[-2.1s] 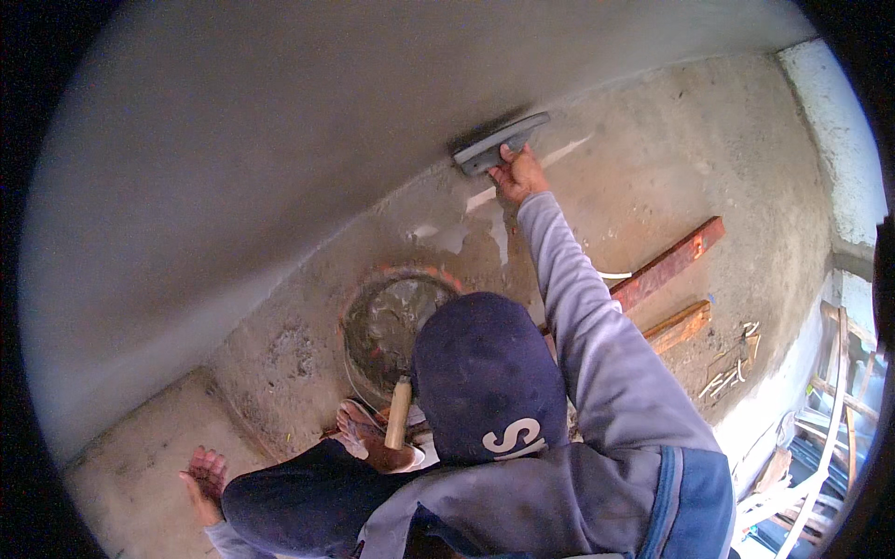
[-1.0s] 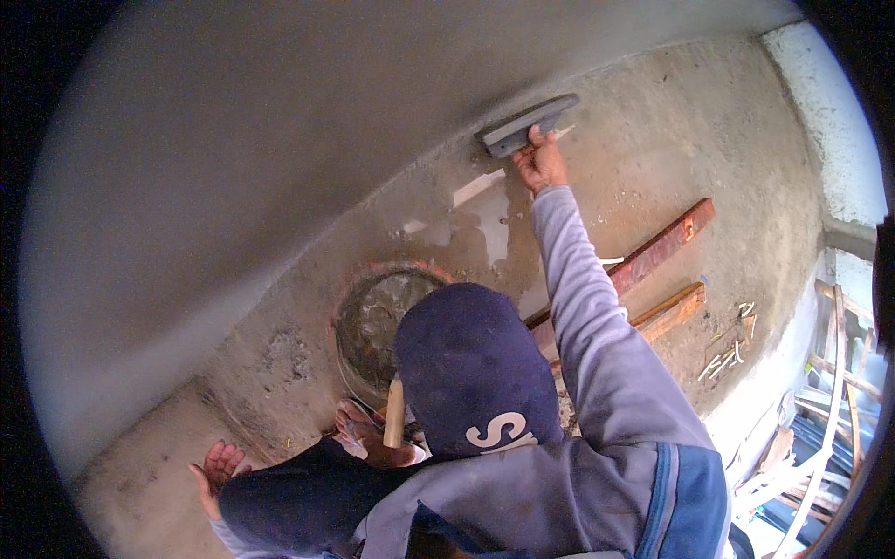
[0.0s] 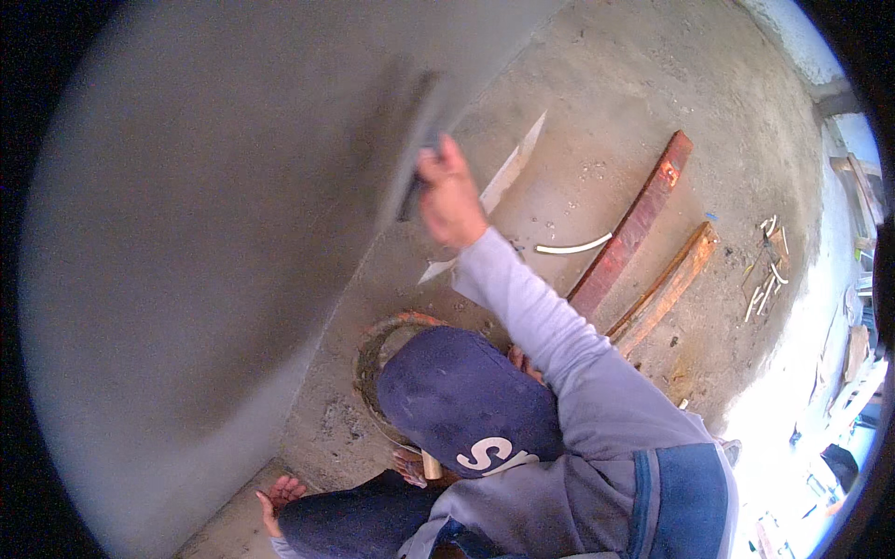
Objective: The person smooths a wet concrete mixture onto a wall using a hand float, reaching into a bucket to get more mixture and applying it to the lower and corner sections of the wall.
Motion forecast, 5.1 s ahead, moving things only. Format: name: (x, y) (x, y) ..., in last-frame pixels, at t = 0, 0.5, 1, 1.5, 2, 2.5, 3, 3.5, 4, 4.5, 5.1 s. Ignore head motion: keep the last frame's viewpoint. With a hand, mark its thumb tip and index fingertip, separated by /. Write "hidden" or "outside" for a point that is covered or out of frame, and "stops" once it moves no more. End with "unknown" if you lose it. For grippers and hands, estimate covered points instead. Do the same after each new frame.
dark gray hand float: (417, 154) (463, 128) (315, 153) (464, 128) (447, 117) (462, 153) (461, 121) (378, 268) (422, 170) (345, 253) (401, 212)
left hand: (253, 493)/(283, 479) (261, 519)/(290, 503) (256, 488)/(285, 477) (257, 505)/(284, 490) (262, 524)/(285, 507) (256, 495)/(282, 481) (262, 513)/(286, 498) (261, 508)/(282, 492) (265, 516)/(285, 499) (262, 492)/(282, 478) (273, 527)/(290, 508)
right hand: (421, 155)/(427, 131) (466, 126)/(466, 123) (361, 161)/(379, 114) (471, 127)/(473, 124) (453, 118)/(458, 107) (470, 154)/(475, 146) (466, 123)/(481, 110) (389, 258)/(403, 235) (427, 175)/(436, 166) (363, 251)/(368, 213) (406, 214)/(418, 201)

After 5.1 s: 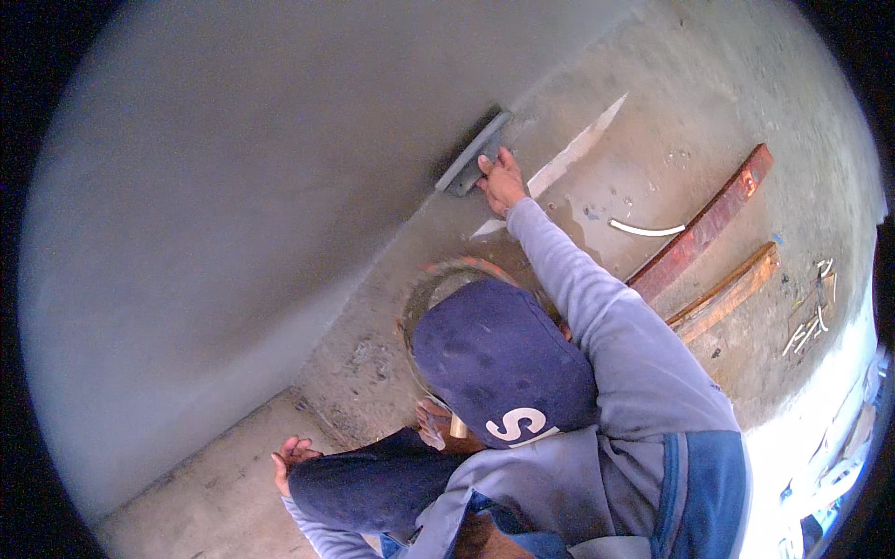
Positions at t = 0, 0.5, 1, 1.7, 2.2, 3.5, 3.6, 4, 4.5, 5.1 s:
dark gray hand float: (473, 152) (415, 178) (500, 101) (540, 95) (355, 100) (507, 113) (522, 120) (513, 85) (547, 84) outside
left hand: (270, 455)/(293, 439) (266, 430)/(290, 416) (268, 444)/(291, 430) (264, 433)/(287, 421) (264, 420)/(288, 409) (264, 416)/(289, 406) (264, 423)/(287, 412) (266, 439)/(287, 426) (267, 422)/(289, 412) (267, 416)/(289, 406)
right hand: (479, 154)/(492, 145) (430, 184)/(434, 149) (508, 98)/(511, 90) (545, 95)/(556, 93) (402, 122)/(420, 67) (507, 117)/(522, 102) (530, 121)/(538, 113) (519, 86)/(528, 80) (551, 86)/(555, 75) (440, 21)/outside

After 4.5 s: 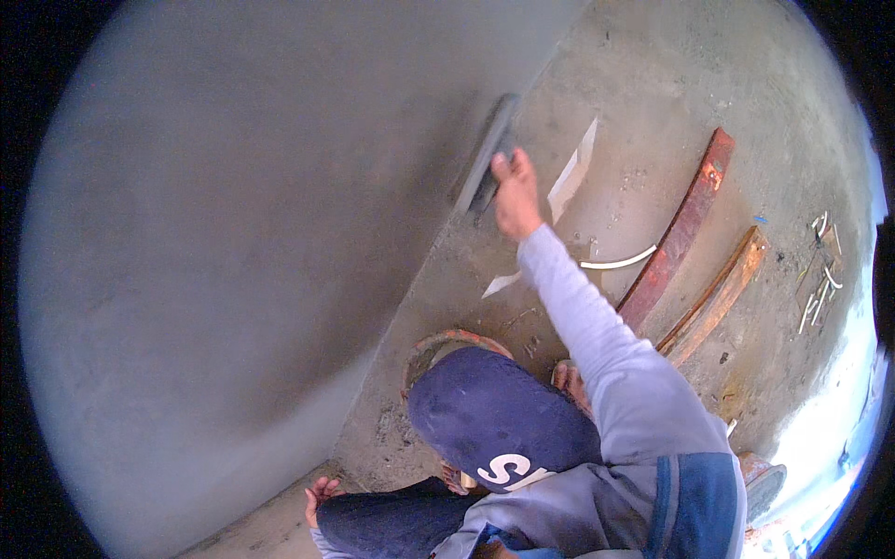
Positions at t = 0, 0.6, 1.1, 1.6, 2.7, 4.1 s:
dark gray hand float: (489, 155) (320, 132) (428, 22) (463, 11) outside (124, 333)
left hand: (303, 488)/(324, 479) (303, 483)/(323, 474) (307, 490)/(326, 479) (311, 485)/(332, 475) (320, 484)/(342, 471) unknown
right hand: (491, 157)/(496, 143) (360, 151)/(370, 103) (441, 48)/(455, 15) (455, 19)/(479, 2) outside (152, 315)/(110, 320)

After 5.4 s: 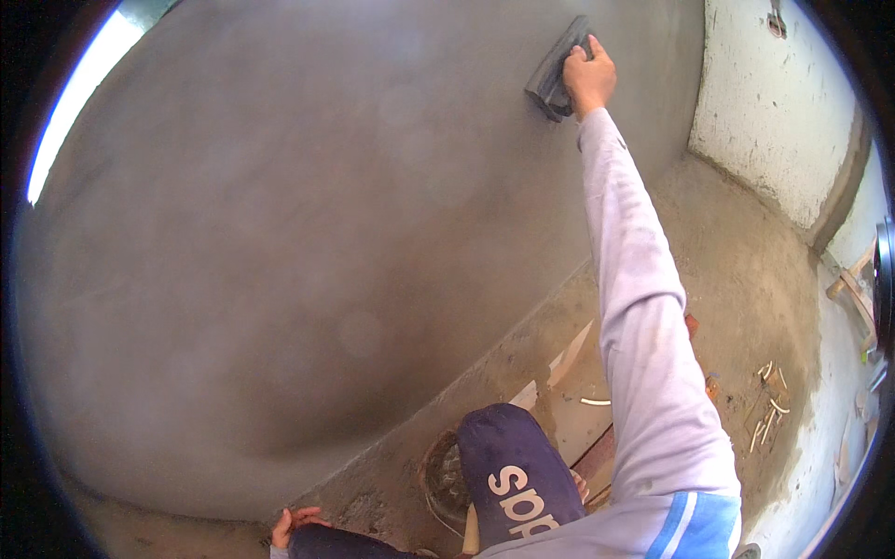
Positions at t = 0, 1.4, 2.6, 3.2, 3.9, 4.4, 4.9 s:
dark gray hand float: (561, 70) (405, 93) (243, 239) (321, 72) (177, 273) (125, 226) (110, 322)
left hand: (278, 508)/(314, 511) (302, 526)/(328, 517) (323, 525)/(345, 512) stops
right hand: (566, 45)/(577, 30) (409, 79)/(413, 54) (248, 170)/(213, 154) (314, 31)/outside (193, 303)/(167, 304) (136, 240)/(107, 238) (128, 317)/(110, 325)

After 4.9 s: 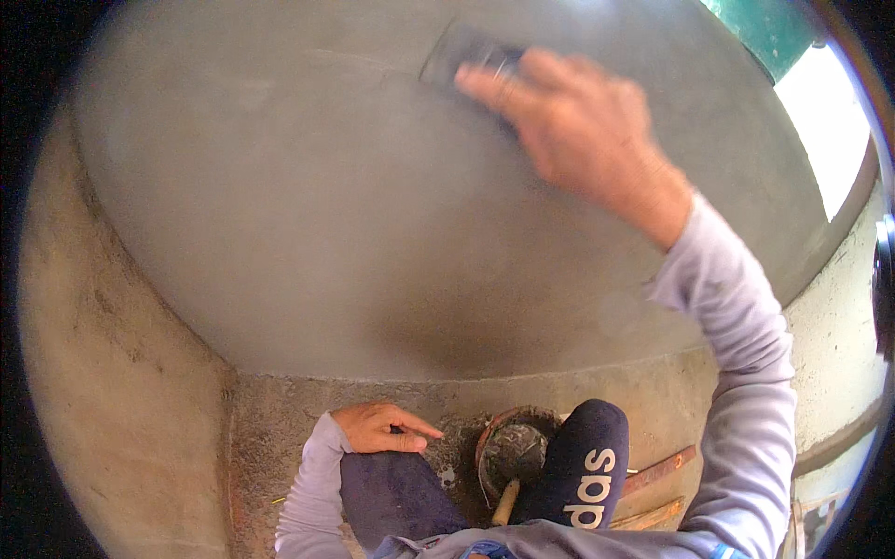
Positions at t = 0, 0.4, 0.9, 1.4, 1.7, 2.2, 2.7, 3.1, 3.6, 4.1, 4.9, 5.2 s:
dark gray hand float: (487, 77) (529, 182) (578, 208) (646, 197) (709, 215) (677, 190) (598, 163) (644, 180) (658, 165) (606, 136) (753, 227) (716, 159)
left hand: (423, 450)/(437, 437) (436, 400)/(436, 360) (571, 240)/(574, 140) (577, 183)/(595, 106) (591, 182)/(611, 107) (427, 431)/(411, 404) (437, 433)/(430, 436) (434, 441)/(433, 436) (436, 435)/(439, 434) (432, 442)/(435, 435) (377, 418)/(384, 426) (383, 385)/(386, 415)
right hand: (530, 106)/(483, 78) (556, 228)/(527, 202) (596, 232)/(582, 207) (691, 207)/(696, 185) (719, 205)/(730, 183) (686, 181)/(695, 156) (638, 182)/(637, 157) (656, 192)/(652, 157) (657, 151)/(664, 113) (631, 128)/(618, 87) (770, 221)/(780, 212) (722, 181)/(730, 162)

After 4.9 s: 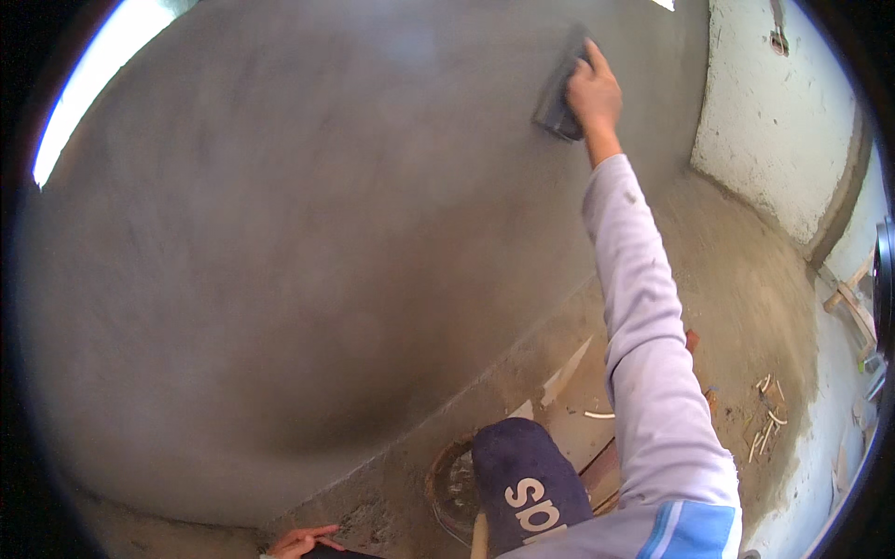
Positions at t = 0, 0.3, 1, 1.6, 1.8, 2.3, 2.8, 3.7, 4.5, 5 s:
dark gray hand float: (566, 88) (411, 71) (547, 171) (535, 230) (613, 204) (532, 243) (566, 305) (505, 369) (457, 403) (452, 394)
left hand: (309, 538)/(336, 531) (307, 506)/(340, 518) (311, 491)/(339, 510) (294, 506)/(328, 523) (282, 522)/(316, 535) (278, 522)/(311, 537) (275, 513)/(306, 528) (276, 539)/(311, 548) outside outside
right hand: (582, 63)/(589, 42) (448, 84)/(435, 54) (559, 179)/(576, 157) (536, 245)/(550, 237) (623, 192)/(631, 193) (526, 254)/(539, 244) (573, 297)/(576, 300) (513, 366)/(513, 365) (464, 401)/(469, 392) (461, 390)/(465, 381)

